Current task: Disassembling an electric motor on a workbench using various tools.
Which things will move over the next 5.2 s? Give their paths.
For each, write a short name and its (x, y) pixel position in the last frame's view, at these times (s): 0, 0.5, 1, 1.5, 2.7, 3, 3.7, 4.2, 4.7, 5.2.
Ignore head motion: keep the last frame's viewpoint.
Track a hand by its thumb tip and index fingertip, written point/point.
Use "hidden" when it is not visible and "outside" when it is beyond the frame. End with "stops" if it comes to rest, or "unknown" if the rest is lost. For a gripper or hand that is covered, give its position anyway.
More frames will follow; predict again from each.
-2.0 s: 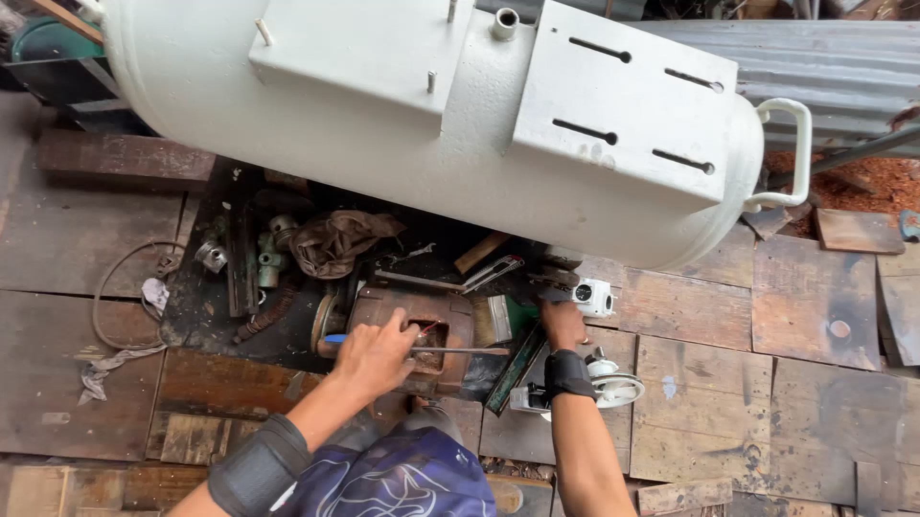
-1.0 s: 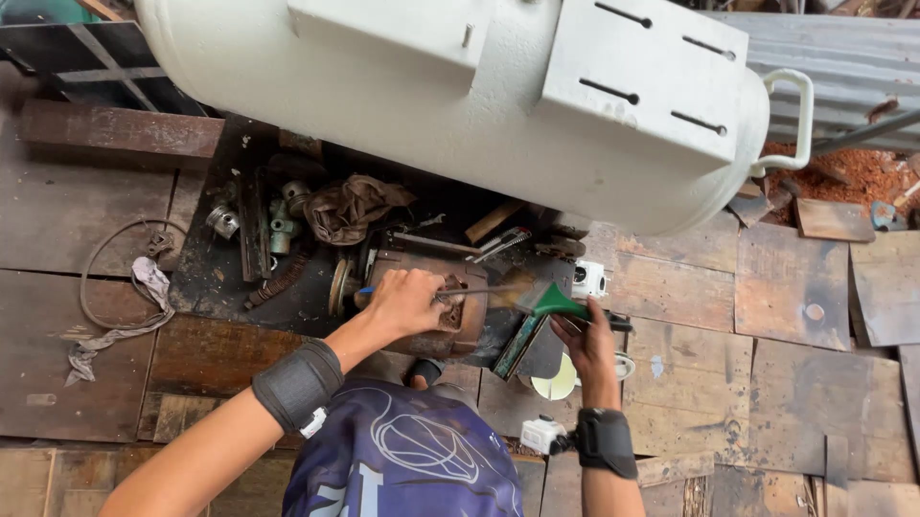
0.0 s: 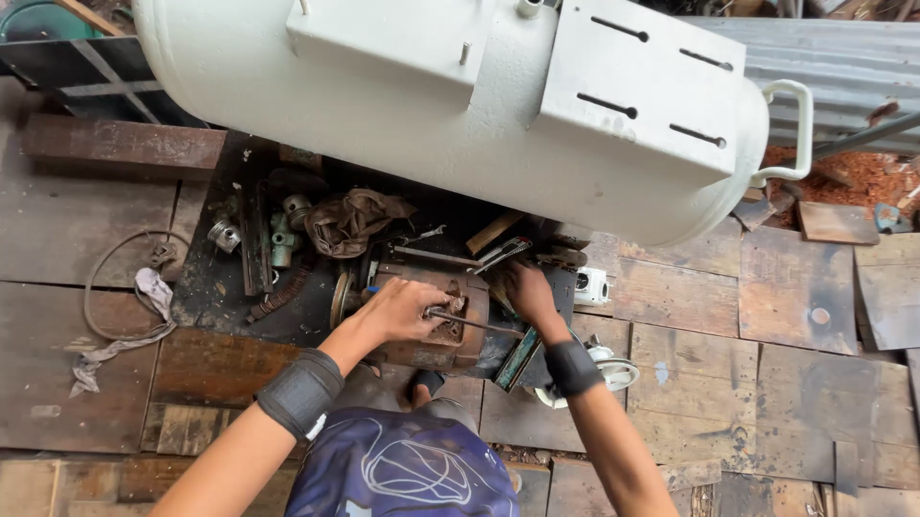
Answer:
green-handled paintbrush: (503, 296) (532, 310) stops
silver locking pliers: (497, 257) (497, 257) (490, 248) (494, 382) (418, 391) (415, 386) (421, 379) (428, 392) (451, 396) (455, 390)
right hand: (507, 277)/(506, 266) (494, 254)/(487, 241) (504, 273)/(502, 242) (498, 392)/(499, 369) (448, 381)/(470, 369) (447, 380)/(471, 366) (448, 374)/(471, 364) (456, 383)/(475, 369) (462, 379)/(481, 364) (462, 380)/(472, 363)

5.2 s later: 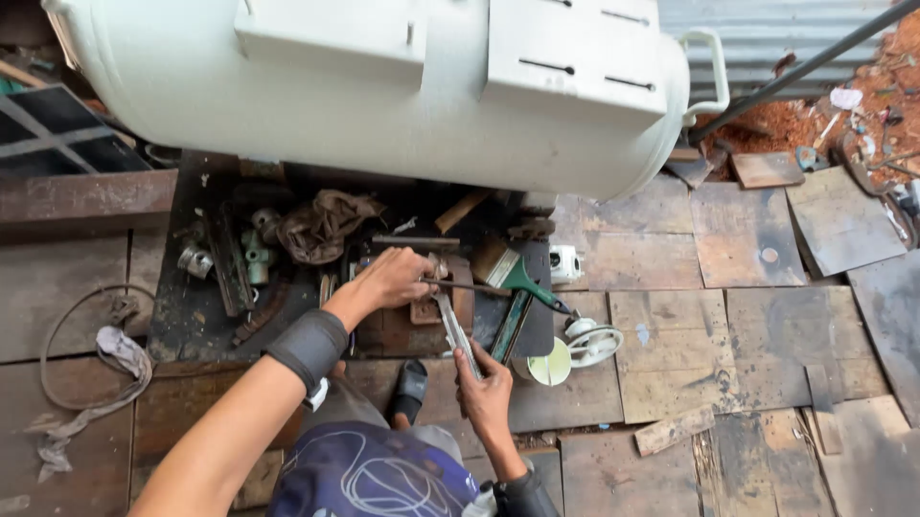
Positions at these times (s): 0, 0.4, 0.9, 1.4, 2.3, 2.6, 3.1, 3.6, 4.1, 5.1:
long screwdriver with blue handle: (434, 281) (439, 287) (443, 283) (455, 281) (460, 276) (456, 280) (454, 283) (454, 285) (449, 284) (450, 279)
left hand: (434, 289)/(437, 274) (434, 295)/(425, 284) (436, 289)/(436, 268) (450, 288)/(446, 270) (455, 281)/(455, 267) (452, 284)/(450, 272) (449, 289)/(452, 272) (448, 292)/(449, 276) (444, 288)/(440, 275) (442, 283)/(441, 271)
right hand: (458, 351)/(463, 337) (457, 342)/(463, 330) (460, 341)/(464, 328) (454, 341)/(460, 327) (453, 329)/(461, 321) (454, 335)/(462, 323) (460, 342)/(474, 329) (452, 342)/(462, 331) (451, 340)/(461, 327) (443, 336)/(452, 323)

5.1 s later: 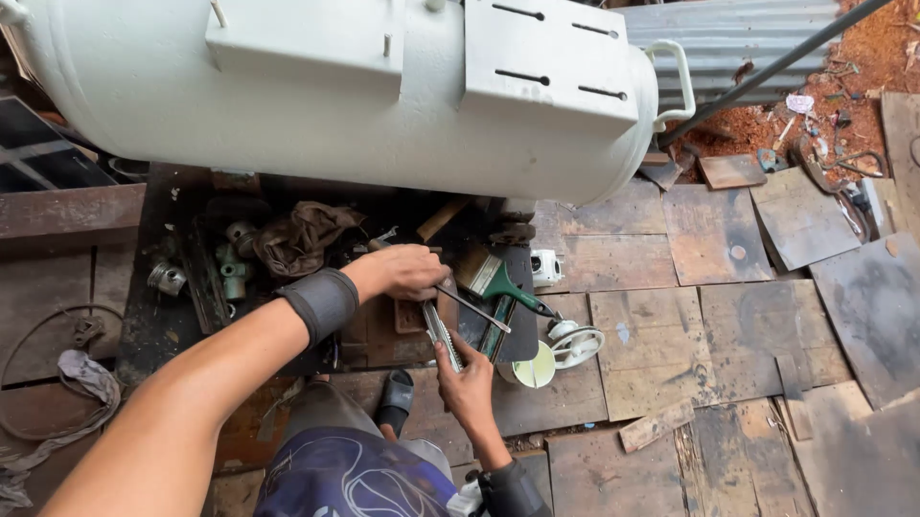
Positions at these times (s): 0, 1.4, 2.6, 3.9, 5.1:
right hand: (437, 344)/(444, 331) (441, 346)/(448, 334) (442, 341)/(448, 328) (445, 335)/(446, 329) (441, 367)/(442, 341)

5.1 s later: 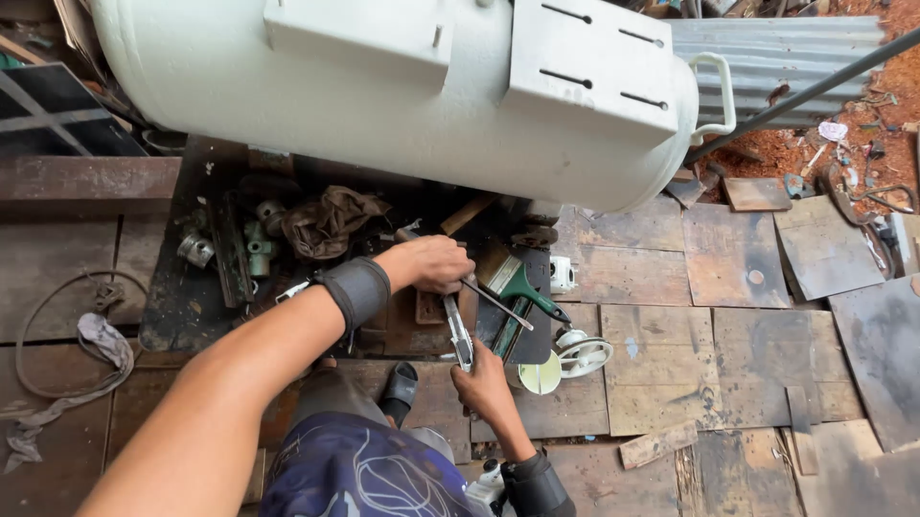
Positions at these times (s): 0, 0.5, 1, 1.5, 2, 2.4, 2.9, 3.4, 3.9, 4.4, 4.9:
long screwdriver with blue handle: (464, 281) (465, 280) (464, 281) (463, 282) (444, 267) (428, 216) (443, 286) (436, 287) (444, 285) (444, 286) (458, 272)
left hand: (458, 282)/(451, 273) (457, 279)/(450, 272) (456, 282)/(452, 273) (455, 284)/(453, 273) (445, 276)/(448, 265) (439, 226)/(427, 237) (426, 286)/(433, 284) (427, 287)/(434, 275) (439, 297)/(434, 282) (439, 281)/(443, 271) (445, 272)/(453, 264)
right hand: (458, 366)/(461, 340) (448, 355)/(450, 347) (457, 366)/(460, 352) (444, 360)/(451, 352) (457, 381)/(464, 357) (461, 386)/(470, 377) (426, 357)/(449, 349) (436, 349)/(467, 326) (433, 347)/(460, 345) stops

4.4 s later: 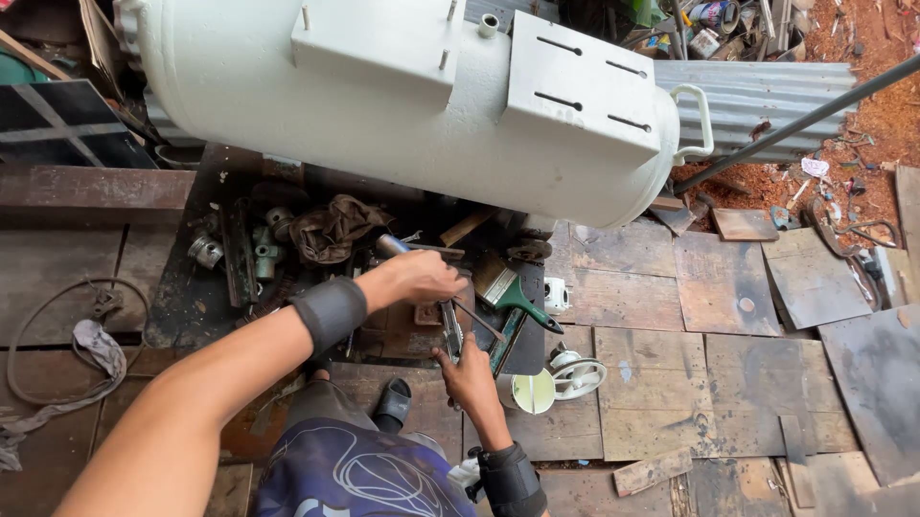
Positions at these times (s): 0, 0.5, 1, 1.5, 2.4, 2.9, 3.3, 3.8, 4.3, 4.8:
long screwdriver with blue handle: (447, 294) (461, 282) (468, 269) (461, 274) (460, 270) (461, 270) (461, 269) (460, 268) stops

